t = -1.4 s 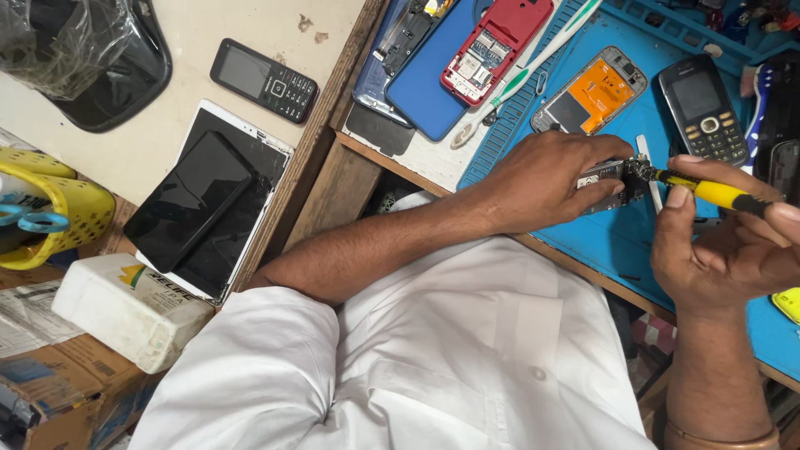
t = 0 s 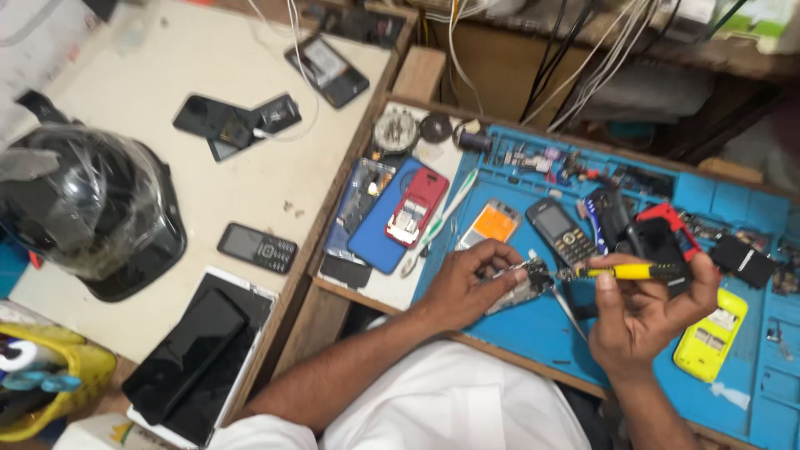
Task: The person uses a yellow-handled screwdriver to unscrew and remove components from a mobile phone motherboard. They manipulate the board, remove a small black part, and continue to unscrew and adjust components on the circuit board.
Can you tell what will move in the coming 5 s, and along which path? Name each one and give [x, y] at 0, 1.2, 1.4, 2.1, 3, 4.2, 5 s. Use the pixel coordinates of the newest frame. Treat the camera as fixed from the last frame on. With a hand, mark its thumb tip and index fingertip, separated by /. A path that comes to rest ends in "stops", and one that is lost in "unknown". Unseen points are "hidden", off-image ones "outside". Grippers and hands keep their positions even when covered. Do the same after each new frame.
yellow-handled screwdriver: [629, 271] [592, 243] [596, 242] [598, 242] [602, 253] [606, 249] [612, 244]
phone motherboard: [520, 286] [533, 273] [535, 273] [541, 266] [533, 262] stops
left hand: [522, 274]/[518, 262] [528, 270]/[536, 253] [531, 270]/[542, 252] [536, 276]/[541, 243] [543, 299]/[534, 235] [517, 256]/[546, 259] [510, 246]/[535, 255]
right hand: [607, 276]/[683, 261] [547, 260]/[566, 243] [548, 260]/[569, 240] [550, 260]/[570, 235] [551, 271]/[569, 249] [552, 273]/[576, 255] [577, 263]/[583, 251]

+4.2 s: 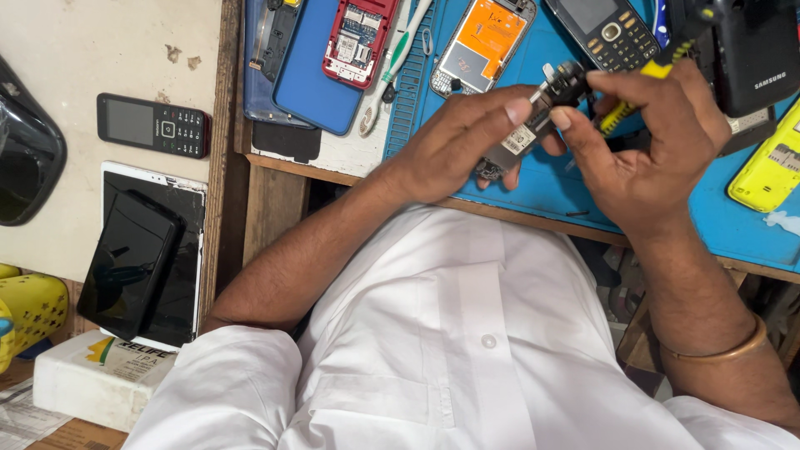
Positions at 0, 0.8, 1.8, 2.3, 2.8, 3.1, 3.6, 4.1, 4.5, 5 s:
yellow-handled screwdriver: [652, 72] [662, 62] [634, 74] [606, 78] [566, 63] [566, 63] [582, 41] [576, 34] [582, 30] [590, 30]
phone motherboard: [531, 125] [534, 115] [518, 130] [512, 132] [514, 128] [513, 124] [512, 107] [505, 118] [511, 113] [512, 117]
left hand: [512, 109]/[555, 103] [501, 94]/[539, 100] [522, 175]/[511, 104] [517, 178]/[504, 102] [515, 173]/[504, 105] [514, 165]/[506, 105] [523, 146]/[502, 89] [498, 186]/[499, 99] [499, 191]/[490, 108] [485, 98]/[477, 25]
right hand: [563, 124]/[601, 91] [602, 102]/[612, 81] [607, 95]/[702, 56] [583, 96]/[668, 54] [550, 91]/[610, 36] [548, 88]/[602, 22] [566, 73]/[651, 3] [550, 64]/outside [547, 63]/outside [554, 58]/outside

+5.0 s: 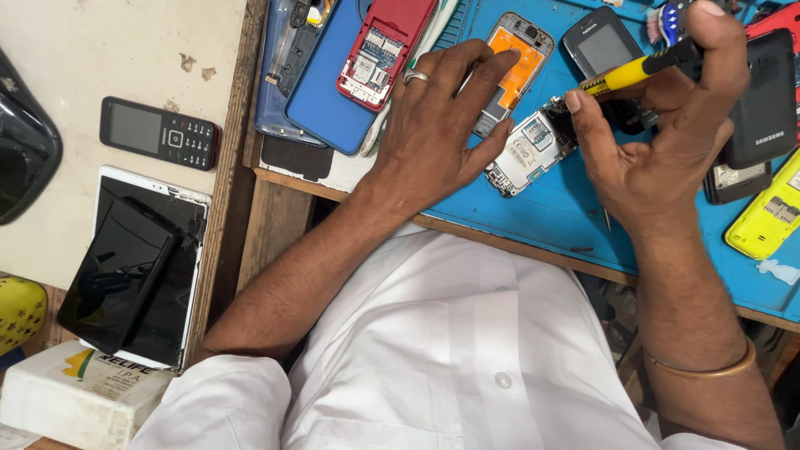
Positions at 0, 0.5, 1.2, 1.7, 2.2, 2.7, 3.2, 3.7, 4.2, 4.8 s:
yellow-handled screwdriver: [625, 75] [622, 80] [612, 85] [630, 73] [630, 66] [614, 76] [620, 71] [622, 70] [635, 62] hidden
left hand: [506, 127]/[506, 57] [522, 210]/[500, 150] [521, 216]/[504, 175] [526, 213]/[509, 150] [520, 208]/[499, 171] [508, 208]/[507, 160] [517, 205]/[517, 132] [525, 202]/[523, 127] [520, 197]/[525, 114] [526, 193]/[528, 114]
right hand: [582, 96]/[690, 38] [579, 98]/[688, 38] [574, 99]/[669, 39] [590, 90]/[701, 34] [593, 89]/[716, 19] [581, 100]/[684, 32] [586, 93]/[692, 31] [588, 94]/[664, 53] [601, 124]/[600, 104] [618, 121]/[636, 98]

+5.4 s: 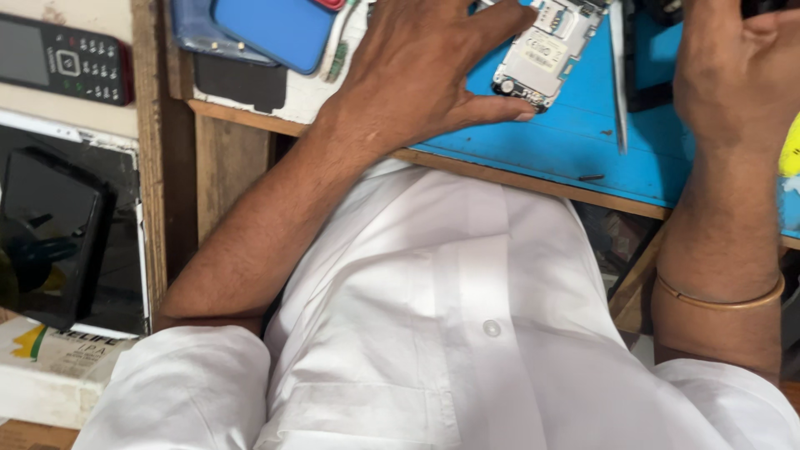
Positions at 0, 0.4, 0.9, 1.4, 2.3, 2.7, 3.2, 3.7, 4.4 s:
phone motherboard: [550, 41] [550, 41] [546, 50] [533, 59] [533, 65] [531, 64] [529, 61] stops
left hand: [516, 119]/[520, 20] [517, 118]/[513, 66] [515, 119]/[499, 78] [521, 121]/[480, 85] [524, 97]/[504, 56] [524, 99]/[501, 59] [523, 98]/[509, 21] [521, 106]/[510, 24] [523, 101]/[492, 41]
right hand: [712, 34]/[703, 35] [698, 17]/[690, 27] [752, 28]/[715, 35] [728, 25]/[699, 38] [673, 8]/[665, 39] [676, 36]/[654, 54] [704, 5]/[691, 0] [685, 29]/[669, 5] [643, 8]/outside

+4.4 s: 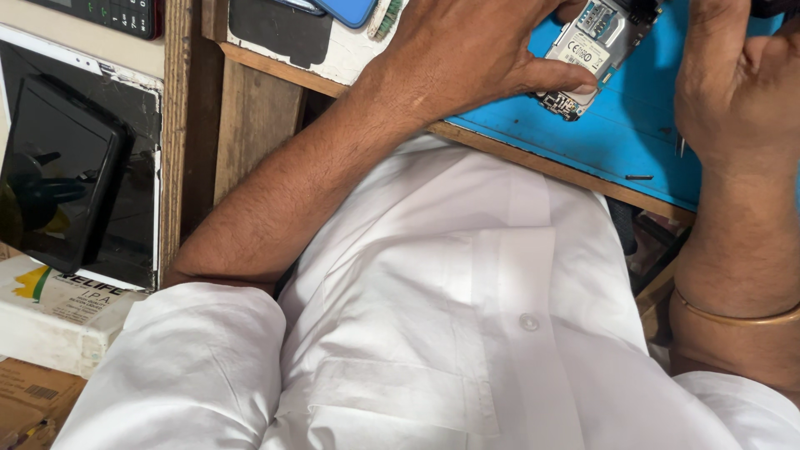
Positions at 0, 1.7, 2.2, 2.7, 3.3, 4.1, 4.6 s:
right hand: [722, 4]/outside [690, 10]/outside [688, 8]/outside [678, 4]/outside [682, 11]/outside [695, 4]/outside [701, 7]/[702, 4]

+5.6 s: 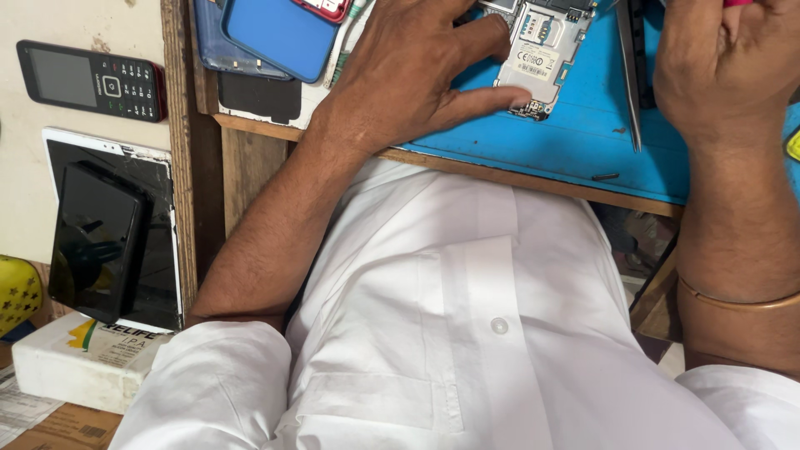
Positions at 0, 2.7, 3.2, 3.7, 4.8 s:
phone motherboard: [540, 53] [651, 20] [651, 20] [542, 75] [574, 73]
right hand: outside/[688, 34] outside outside outside [579, 64]/outside

